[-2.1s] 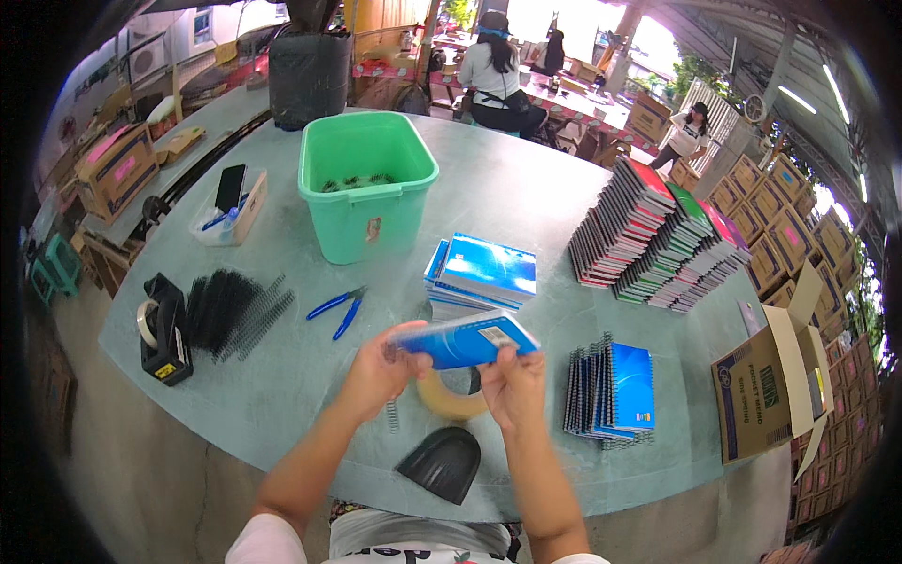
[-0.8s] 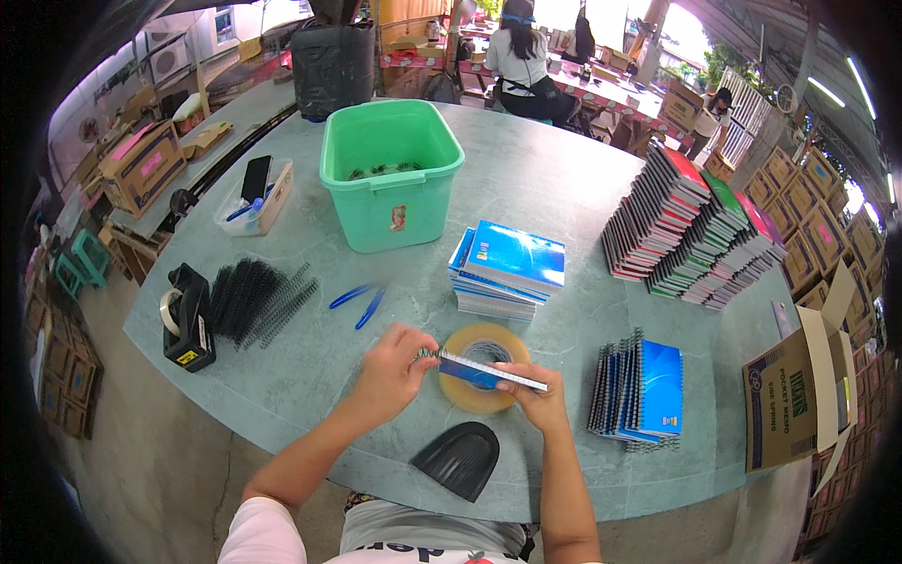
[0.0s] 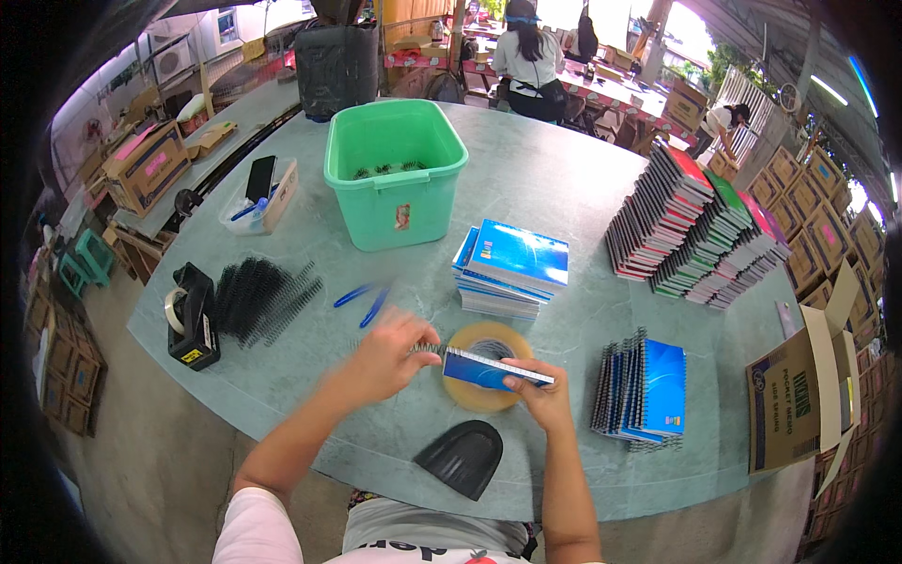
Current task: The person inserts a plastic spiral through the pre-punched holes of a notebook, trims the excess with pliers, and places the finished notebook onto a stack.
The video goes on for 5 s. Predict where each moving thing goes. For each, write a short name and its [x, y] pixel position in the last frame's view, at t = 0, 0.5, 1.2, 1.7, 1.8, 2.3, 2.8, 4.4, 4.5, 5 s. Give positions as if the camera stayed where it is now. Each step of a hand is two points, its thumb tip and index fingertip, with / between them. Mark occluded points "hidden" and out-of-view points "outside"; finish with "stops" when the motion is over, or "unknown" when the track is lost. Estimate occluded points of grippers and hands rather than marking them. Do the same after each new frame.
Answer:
blue pocket notebook: [492, 371] [502, 369] [505, 371] [516, 379] [513, 377] [522, 383] [488, 372] [474, 357] [473, 358] [528, 361]
black rubber pad: [462, 457] [445, 364] [447, 355] [477, 396] [463, 352] [495, 377] [474, 454] [464, 452] stops
black plastic spiral coil: [402, 348] hidden hidden [422, 347] [426, 349] [444, 354] [460, 358] [456, 348] [454, 349] [536, 362]
left hand: [440, 363]/[432, 343] [434, 356]/[445, 327] [431, 347]/[443, 325] [463, 378]/[476, 359] [446, 344]/[449, 320] [476, 360]/[489, 333] [474, 439]/[483, 416] [522, 394]/[533, 379] [522, 394]/[533, 378] [506, 413]/[513, 385]
right hand: [502, 382]/[504, 362] [505, 375]/[503, 357] [503, 376]/[505, 359] [495, 381]/[497, 363] [494, 386]/[495, 368] [497, 386]/[490, 367] [498, 383]/[495, 360] [509, 387]/[509, 374] [509, 388]/[510, 375] [522, 374]/[520, 353]

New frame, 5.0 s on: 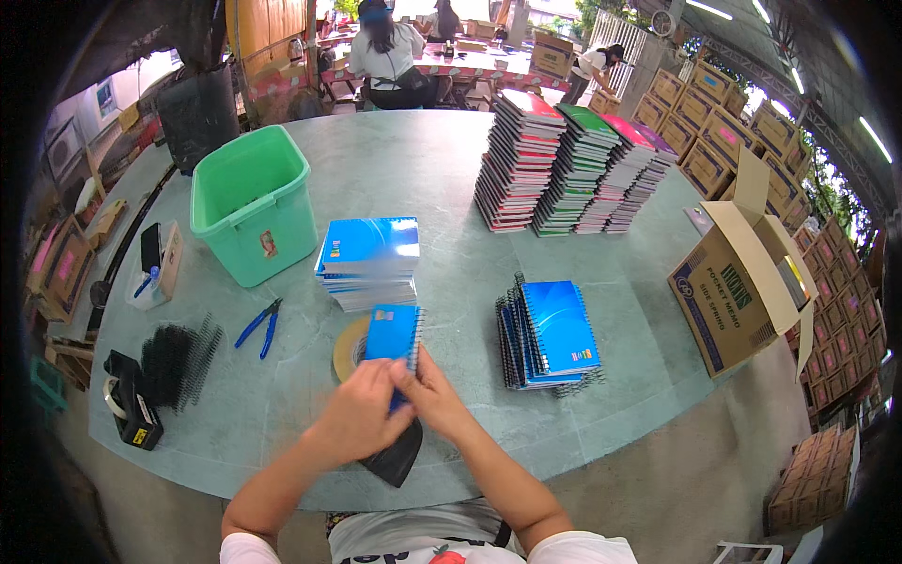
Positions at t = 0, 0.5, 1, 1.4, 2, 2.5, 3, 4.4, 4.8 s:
blue pocket notebook: [393, 343] [564, 330] [556, 324] stops
blue pocket notebook: [371, 241] [371, 241] [371, 241] [379, 245] [380, 367] [379, 361] [391, 351] [389, 362] [381, 362]
black plastic spiral coil: [417, 341] [541, 334] [531, 325] stops
black plastic spiral coil: hidden hidden hidden hidden hidden [206, 385] [223, 380] [313, 358] [307, 353]
left hand: [403, 399]/[400, 370] [352, 378]/[348, 364] [306, 363]/[303, 364] [313, 362]/[310, 367] [370, 385]/[363, 369] [229, 365]/[222, 361] [252, 365]/[244, 355] [328, 369]/[325, 356] [327, 359]/[319, 341]
right hand: [407, 357]/[404, 337] [589, 327]/[595, 306] [527, 283]/[551, 235] [353, 286]/[337, 258] [391, 379]/[390, 358] [392, 372]/[389, 354] [403, 364]/[400, 344] [400, 368]/[393, 352] [393, 369]/[384, 351]

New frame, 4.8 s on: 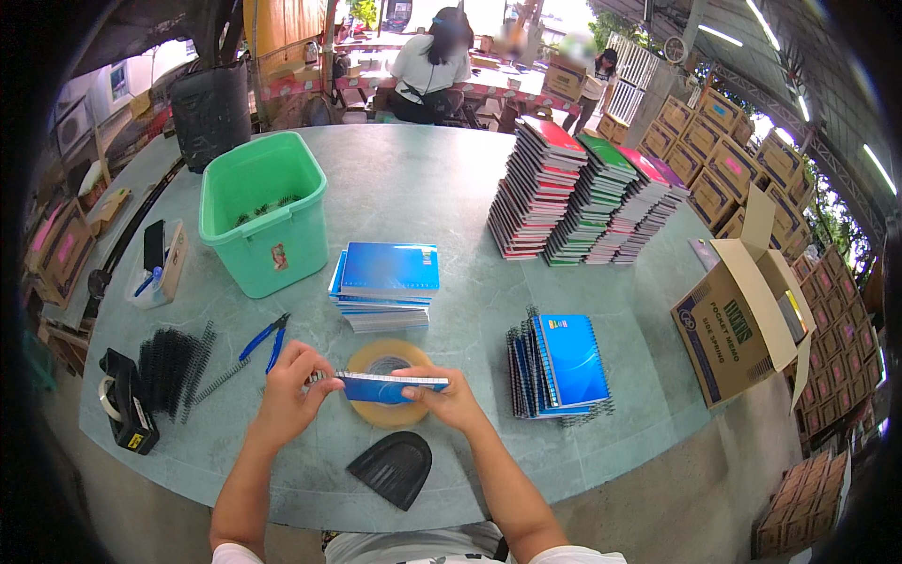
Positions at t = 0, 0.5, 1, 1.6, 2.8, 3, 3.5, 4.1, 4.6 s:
black rubber pad: [393, 468] [393, 468] [314, 377] [340, 390] [341, 380] [354, 404] [375, 424] [396, 480] [391, 485]
black plastic spiral coil: [316, 376] [324, 381] hidden hidden hidden [344, 380] [349, 369] [351, 370] [335, 382]
left hand: [337, 385]/[329, 365] [342, 389]/[332, 372] [330, 409]/[326, 367] [330, 391]/[334, 367] [328, 375]/[318, 352] [335, 384]/[339, 361] [360, 391]/[362, 374] [394, 443]/[392, 427] outside

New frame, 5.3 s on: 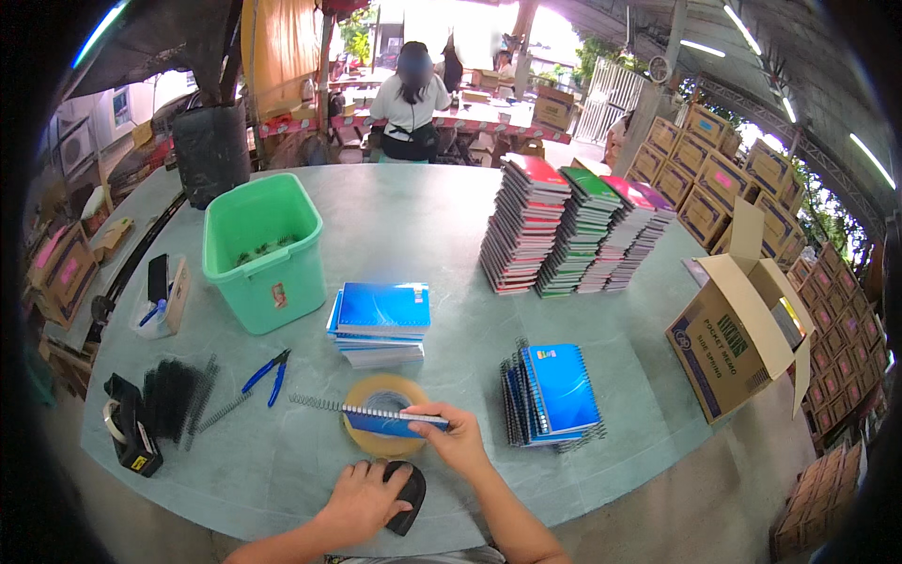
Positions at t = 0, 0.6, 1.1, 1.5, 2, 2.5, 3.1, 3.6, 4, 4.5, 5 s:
blue pocket notebook: [393, 422] [401, 427] [377, 424] [393, 426] [398, 423] [391, 425] [394, 424] [364, 416] [359, 413] [389, 423] [569, 386]
black rubber pad: [402, 496] [361, 413] [409, 514] [400, 508] stops
black plastic spiral coil: [355, 409] [393, 417] [353, 414] [356, 421] [348, 415] [382, 419] [385, 415] [353, 406] [358, 403] [387, 417] [542, 388]
left hand: [406, 504]/[414, 474] [358, 426]/[363, 406] [406, 497]/[415, 477] [387, 428]/[392, 416] [400, 430]/[397, 414] [384, 434]/[375, 413] [388, 432]/[379, 411] [416, 431]/[419, 413] [421, 433]/[419, 416] [387, 428]/[386, 391] [358, 438]/[361, 427]
right hand: [409, 428]/[406, 411] [414, 430]/[406, 401] [402, 435]/[397, 414] [406, 432]/[402, 415] [404, 430]/[407, 416] [399, 433]/[402, 411] [413, 423]/[409, 405] [413, 425]/[412, 412] [416, 426]/[414, 412] [429, 425]/[425, 411] [587, 429]/[565, 411]

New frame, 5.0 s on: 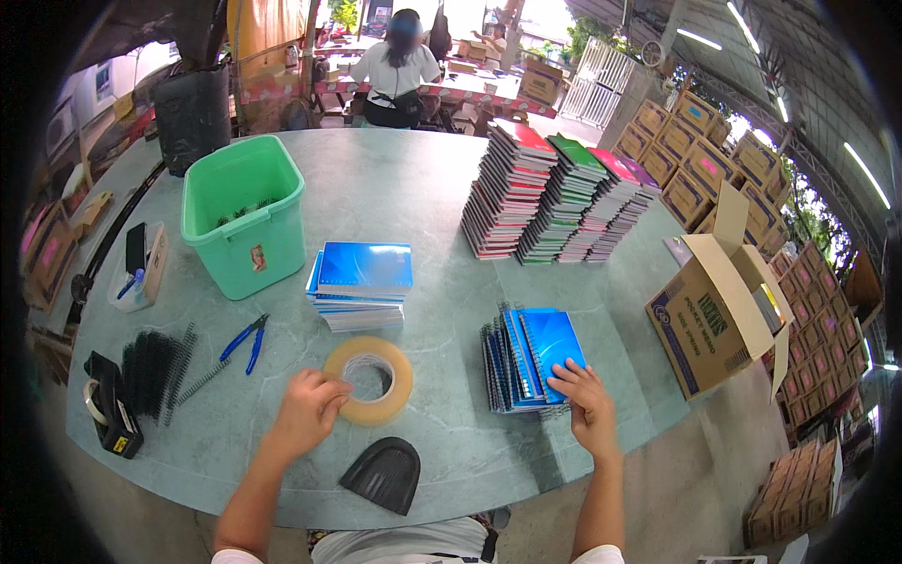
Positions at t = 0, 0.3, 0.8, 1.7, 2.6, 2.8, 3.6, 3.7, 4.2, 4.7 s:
blue pocket notebook: [365, 266] [365, 266] [371, 264] [348, 323] [369, 381] [368, 381] [365, 374] [355, 376] [371, 384] [379, 386]
black rubber pad: [383, 474] [383, 474] [383, 474] [383, 474] [383, 474] [383, 474] [383, 474] [393, 477] [293, 370] [334, 450]
black plastic spiral coil: [211, 374] [211, 374] [211, 374] [205, 400] [269, 408] [272, 399] [272, 375] [275, 368] [285, 372] [295, 376]
left hand: [342, 402]/[346, 390] [316, 405]/[320, 398] [313, 403]/[313, 398] [231, 391]/[223, 380] [322, 393]/[315, 381] [317, 389]/[309, 378] [378, 448]/[372, 418] [393, 470]/[394, 433] [303, 386]/[308, 360] [339, 397]/[331, 381]
right hand: [571, 398]/[551, 378] [565, 401]/[544, 378] [354, 292]/[349, 264] [358, 323]/[353, 310] [342, 392]/[343, 383] [341, 392]/[336, 377] [336, 374]/[328, 348] [353, 370]/[348, 344] [390, 389]/[385, 371] [391, 391]/[385, 373]

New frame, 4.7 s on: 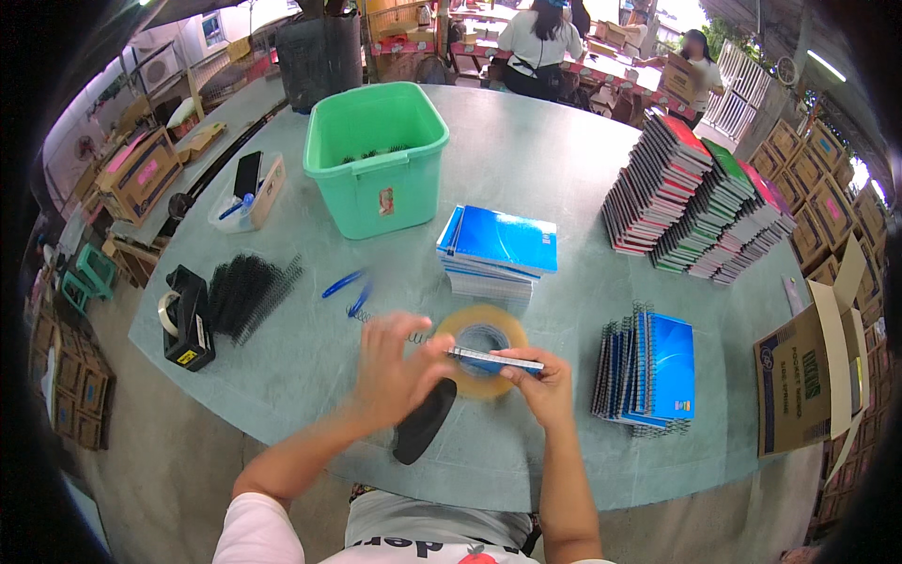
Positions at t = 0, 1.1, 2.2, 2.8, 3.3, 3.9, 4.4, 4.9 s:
blue pocket notebook: [492, 362] [485, 356] [489, 359] [473, 350] [469, 349] [473, 348] [469, 345] [471, 353]
black rubber pad: [424, 419] [432, 427] [429, 378] [431, 416] [425, 424] [425, 424] [434, 428] [433, 429]
black plastic spiral coil: [409, 336] [399, 329] [429, 324] [421, 320] [435, 330] [408, 325] [415, 318] [398, 334]
left hand: [446, 365]/[443, 346] [448, 347]/[438, 336] [415, 355]/[432, 338] [457, 376]/[456, 355] [453, 344]/[454, 326] [462, 349]/[459, 332] [439, 418]/[439, 391] [428, 427]/[434, 387]
right hand: [501, 369]/[501, 350] [499, 369]/[497, 349] [500, 360]/[497, 348] [491, 357]/[481, 337] [486, 354]/[483, 340] [482, 350]/[481, 341] [472, 338]/[478, 330] [469, 344]/[473, 332]

